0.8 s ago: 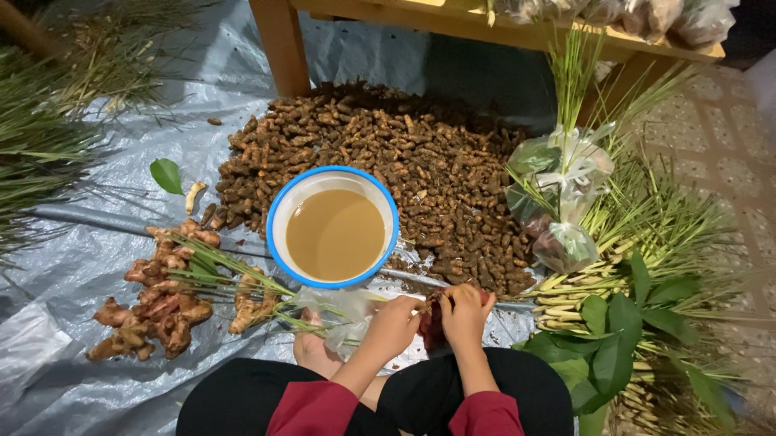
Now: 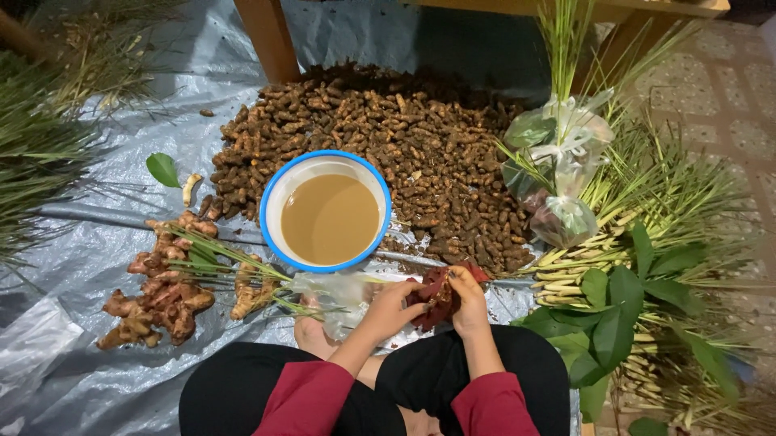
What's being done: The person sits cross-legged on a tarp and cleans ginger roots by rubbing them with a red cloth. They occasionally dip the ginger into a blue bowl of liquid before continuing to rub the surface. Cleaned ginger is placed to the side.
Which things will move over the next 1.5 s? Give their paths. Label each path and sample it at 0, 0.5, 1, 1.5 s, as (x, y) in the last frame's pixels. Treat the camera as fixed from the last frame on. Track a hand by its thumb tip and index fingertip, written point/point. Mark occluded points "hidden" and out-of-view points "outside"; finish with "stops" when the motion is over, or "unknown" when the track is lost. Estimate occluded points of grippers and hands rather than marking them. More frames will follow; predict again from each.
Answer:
red cloth: (440, 298) (433, 294) (431, 282) (433, 281)
small ginger root: hidden (408, 287) (403, 281) (397, 274)
left hand: (426, 306)/(425, 287) (413, 284)/(413, 290) (398, 272)/(393, 280) (403, 288)/(405, 272)
right hand: (449, 276)/(448, 271) (443, 284)/(449, 268) (412, 305)/(413, 281) (441, 273)/(444, 258)

